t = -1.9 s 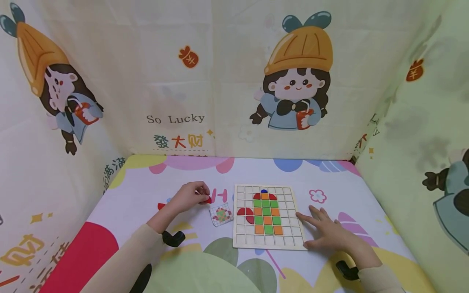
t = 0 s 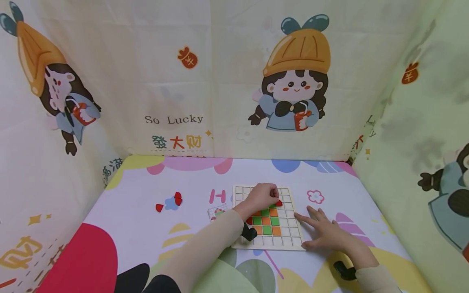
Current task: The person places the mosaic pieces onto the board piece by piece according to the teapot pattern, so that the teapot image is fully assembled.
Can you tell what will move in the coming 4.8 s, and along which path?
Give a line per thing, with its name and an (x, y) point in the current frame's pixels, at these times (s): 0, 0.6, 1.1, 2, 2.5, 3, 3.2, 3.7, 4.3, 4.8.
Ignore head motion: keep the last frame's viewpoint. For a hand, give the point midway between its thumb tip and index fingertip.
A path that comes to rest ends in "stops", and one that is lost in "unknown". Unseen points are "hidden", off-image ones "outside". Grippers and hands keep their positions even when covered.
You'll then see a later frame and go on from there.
red quarter-circle mosaic piece: (177, 195) (177, 195) (177, 195) (177, 195) (177, 195) (177, 195) (175, 196) (161, 200) (179, 189) (216, 187)
left hand: (279, 201) (280, 206) (277, 202) (225, 202) (186, 195) (174, 199) (171, 200) (159, 205) (178, 193) (215, 190)

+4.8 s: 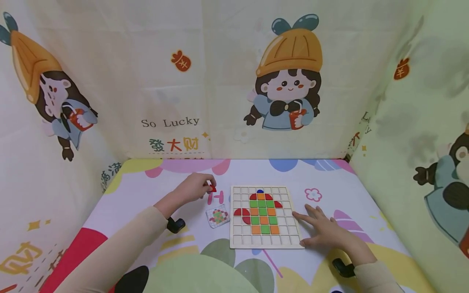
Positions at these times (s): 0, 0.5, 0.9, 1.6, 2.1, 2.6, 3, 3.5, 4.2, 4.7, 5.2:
red quarter-circle mosaic piece: (213, 188) (243, 196) (264, 204) (288, 211) stops
left hand: (212, 191) (243, 196) (267, 204) (291, 209) (290, 213) (279, 210) (238, 200) (191, 195) (174, 206) (176, 207) (181, 206)

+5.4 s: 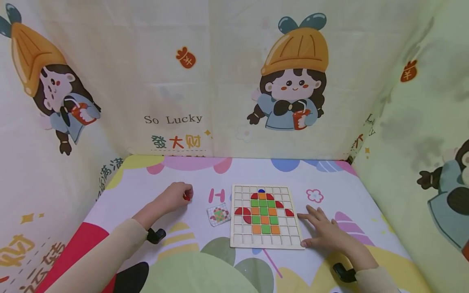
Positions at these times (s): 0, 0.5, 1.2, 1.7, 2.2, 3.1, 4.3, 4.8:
red quarter-circle mosaic piece: (188, 196) (205, 196) (227, 201) (248, 205) (272, 216) (292, 221) stops
left hand: (188, 202) (204, 200) (228, 202) (251, 204) (278, 215) (298, 220) (280, 229) (232, 228)

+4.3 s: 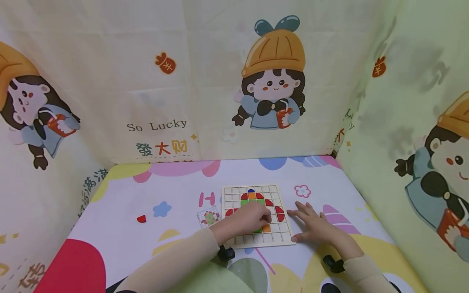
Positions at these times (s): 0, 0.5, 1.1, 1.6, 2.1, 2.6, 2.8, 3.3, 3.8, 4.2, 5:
red quarter-circle mosaic piece: (141, 219) (141, 219) (142, 218) (142, 217) (148, 218) (172, 208) (180, 206) (206, 209) (226, 214) (246, 218) (274, 227)
left hand: (269, 226) (222, 230) (155, 222) (140, 223) (148, 223) (170, 213) (178, 210) (203, 212) (226, 215) (247, 218) (280, 225)

